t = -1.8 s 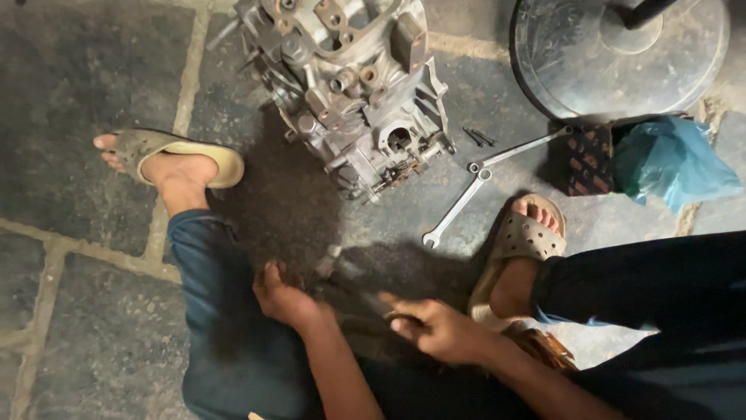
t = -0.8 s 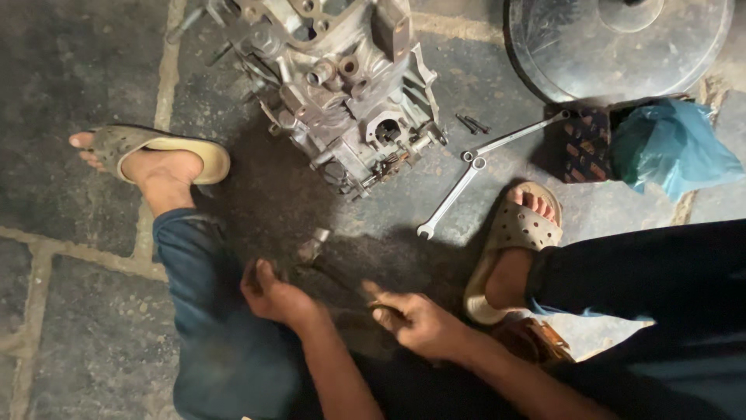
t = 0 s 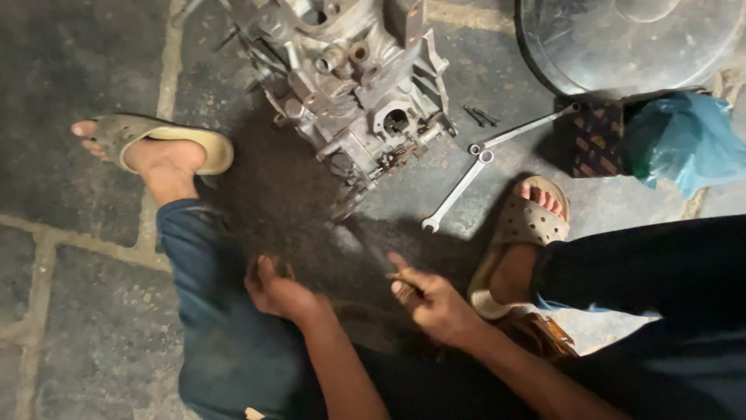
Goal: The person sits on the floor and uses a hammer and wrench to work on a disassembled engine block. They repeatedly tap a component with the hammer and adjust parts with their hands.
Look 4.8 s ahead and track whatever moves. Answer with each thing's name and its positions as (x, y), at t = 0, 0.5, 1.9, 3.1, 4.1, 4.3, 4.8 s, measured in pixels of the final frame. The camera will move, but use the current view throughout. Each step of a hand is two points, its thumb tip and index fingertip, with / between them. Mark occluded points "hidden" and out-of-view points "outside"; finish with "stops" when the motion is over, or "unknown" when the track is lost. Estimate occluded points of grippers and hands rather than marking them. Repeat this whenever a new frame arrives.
ball-peen hammer: (379, 257) (372, 265) (377, 265) (379, 261) (383, 269) (363, 278) (376, 265)
left hand: (262, 262)/(257, 256) (261, 261)/(258, 256) (267, 265)/(263, 259) (369, 175)/(365, 177) (396, 213)/(397, 214) (444, 234)/(438, 224) (471, 228)/(464, 217)
right hand: (395, 290)/(389, 277) (393, 299)/(384, 284) (394, 292)/(386, 270) (429, 299)/(418, 279) (421, 297)/(421, 286) (463, 246)/(459, 237) (410, 291)/(404, 261)

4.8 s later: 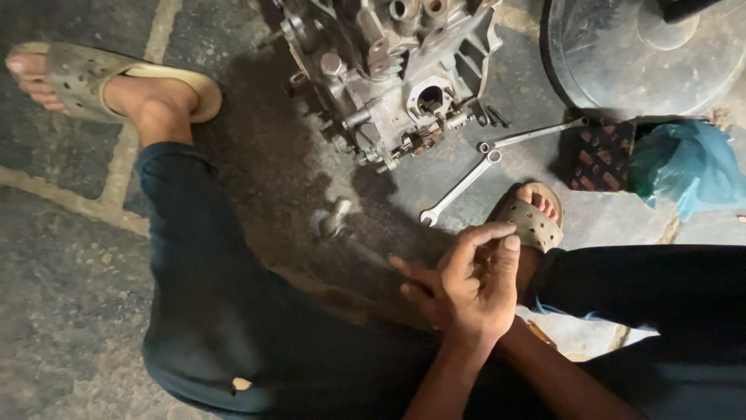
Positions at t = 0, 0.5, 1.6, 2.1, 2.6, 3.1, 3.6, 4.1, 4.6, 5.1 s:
ball-peen hammer: (378, 259) (362, 270) (391, 248) (382, 251) (394, 226) (389, 235) (393, 235) (397, 230) (404, 218) (418, 274)
left hand: (515, 240)/(508, 227) (513, 236)/(507, 228) (552, 252)/(551, 240) (557, 255)/(558, 245) (552, 254)/(553, 243) (558, 255)/(558, 245) (572, 262)/(571, 251) (572, 261)/(572, 253) (564, 262)/(563, 251) (379, 197)/(377, 200)
right hand: (411, 290)/(407, 259) (383, 298)/(373, 264) (405, 275)/(402, 249) (397, 282)/(394, 252) (403, 281)/(399, 250) (408, 275)/(407, 245) (412, 271)/(409, 237) (413, 267)/(414, 233) (428, 271)/(434, 243) (457, 202)/(448, 203)

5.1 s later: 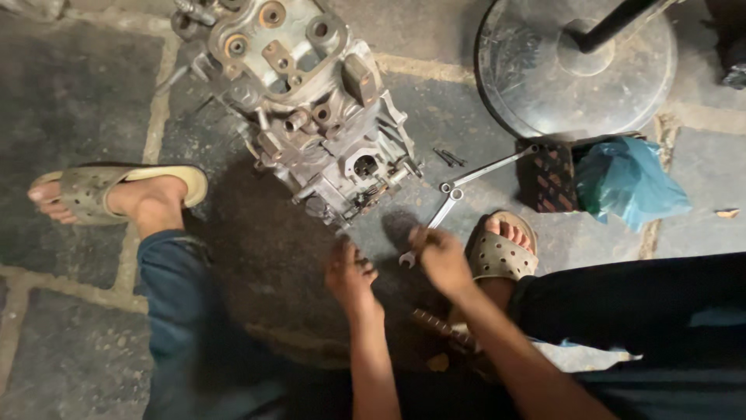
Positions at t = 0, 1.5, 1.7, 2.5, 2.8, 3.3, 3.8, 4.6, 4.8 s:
larger silver combination wrench: (437, 220) (437, 220) (437, 220) (437, 220) (439, 220) (448, 221) (490, 201) (495, 199) (495, 199)
slim silver ring wrench: (490, 168) (490, 168) (490, 168) (490, 168) (493, 173) (519, 140) (480, 181) (502, 183) (502, 183)
left hand: (349, 242)/(350, 245) (354, 228)/(354, 230) (326, 236)/(335, 239) (424, 202)/(420, 207) (442, 247)/(433, 237) (447, 241)/(441, 236) (492, 211)/(493, 215) (353, 250)/(336, 244) (369, 243)/(363, 233)
right hand: (416, 239)/(411, 241) (428, 241)/(427, 246) (430, 244)/(429, 249) (444, 172)/(443, 168) (481, 189)/(481, 174) (509, 159)/(513, 148) (482, 170)/(485, 171) (406, 217)/(404, 204) (398, 236)/(393, 212)

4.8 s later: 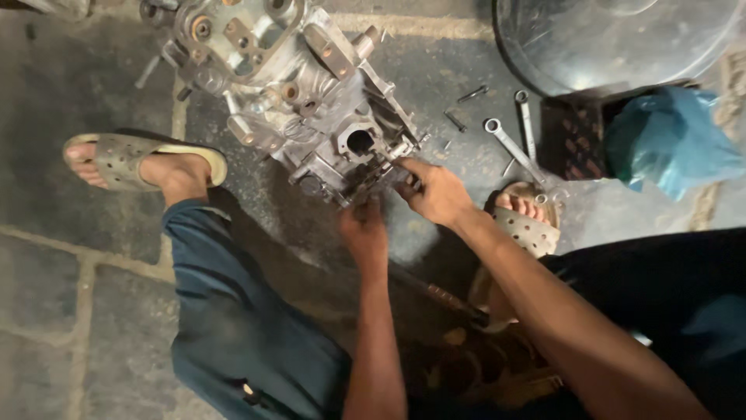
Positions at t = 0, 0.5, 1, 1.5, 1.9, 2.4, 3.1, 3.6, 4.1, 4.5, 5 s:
left hand: (374, 198)/(369, 188) (367, 171)/(382, 168) (370, 165)/(377, 161) (363, 179)/(370, 179) (360, 178)/(352, 171) (364, 179)/(362, 175) (360, 177)/(357, 164) (368, 180)/(370, 176) (368, 181)/(371, 182) (342, 174)/(346, 168) (117, 145)/(117, 137)
right hand: (400, 189)/(395, 165) (392, 180)/(386, 175) (402, 178)/(401, 179) (388, 173)/(382, 168) (399, 164)/(396, 159) (385, 165)/(386, 159) (356, 166)/(359, 164) (375, 182)/(372, 168) (385, 175)/(371, 170) (409, 182)/(397, 179) (406, 184)/(401, 176)

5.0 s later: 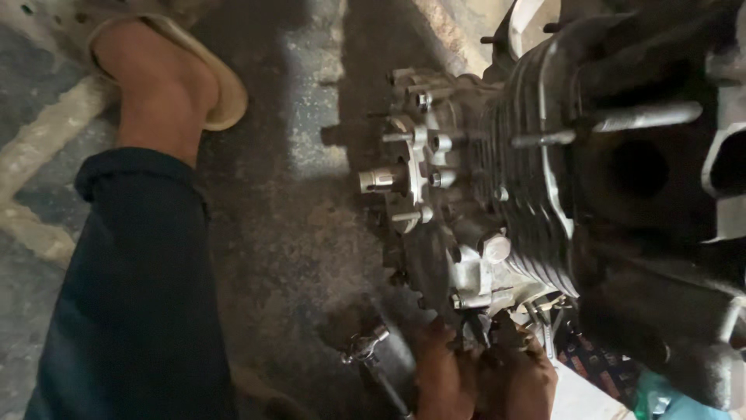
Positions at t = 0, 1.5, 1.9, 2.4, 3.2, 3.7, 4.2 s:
left hand: outside (196, 19)/(201, 7) (197, 26)/(202, 12) (240, 75)/(244, 62) (428, 262)/(427, 254) (450, 276)/(446, 274) (454, 270)/(444, 265)
right hand: (506, 334)/(502, 319) (485, 363)/(490, 353) (472, 368)/(478, 356) (464, 363)/(472, 348) (489, 312)/(495, 302) (517, 274)/(512, 263) (513, 280)/(515, 265)

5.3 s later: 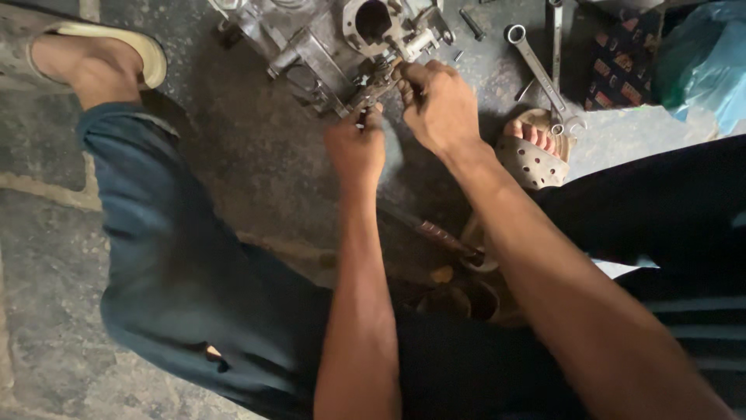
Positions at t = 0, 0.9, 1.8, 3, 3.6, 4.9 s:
left hand: (374, 107)/(376, 97) (365, 93)/(370, 90) (377, 95)/(369, 92) (381, 99)/(373, 92) (354, 98)/(371, 92) (358, 87)/(364, 79)
right hand: (412, 94)/(403, 70) (400, 112)/(396, 91) (397, 108)/(392, 94) (420, 133)/(423, 122) (417, 160)/(419, 147) (419, 180)/(417, 163)

